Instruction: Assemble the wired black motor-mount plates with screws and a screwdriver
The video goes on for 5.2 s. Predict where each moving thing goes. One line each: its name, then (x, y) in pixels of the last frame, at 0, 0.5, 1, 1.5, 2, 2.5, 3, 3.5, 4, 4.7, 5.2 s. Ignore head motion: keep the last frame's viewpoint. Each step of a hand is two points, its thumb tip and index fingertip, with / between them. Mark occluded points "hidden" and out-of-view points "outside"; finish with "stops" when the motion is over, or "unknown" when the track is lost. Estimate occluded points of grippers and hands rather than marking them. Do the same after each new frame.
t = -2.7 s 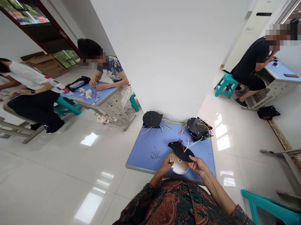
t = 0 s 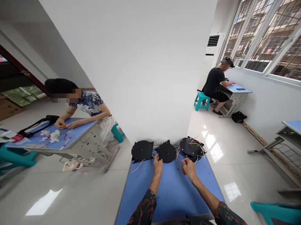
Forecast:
black wired motor-mount plate: (190, 147) (190, 146) (188, 153) (181, 184) stops
black-handled screwdriver: hidden (202, 190) (202, 190) (205, 189) (208, 189) (210, 189) (206, 177) (193, 171) (191, 170) (188, 169) (187, 171)
left hand: (163, 160)/(159, 153) (164, 163)/(160, 155) (169, 166)/(169, 161) (170, 180)/(170, 176) (171, 185)/(168, 177) (171, 188)/(167, 178) (185, 182)/(188, 180) (186, 175)/(187, 170) stops
right hand: (181, 160)/(182, 163) (196, 152)/(195, 155) (196, 163)/(194, 164) (192, 187)/(194, 187) (195, 183)/(196, 184) (208, 188)/(210, 193) (203, 176)/(204, 177) (191, 169)/(191, 170) (190, 171)/(189, 169) (185, 169)/(187, 168) (188, 171)/(188, 171)

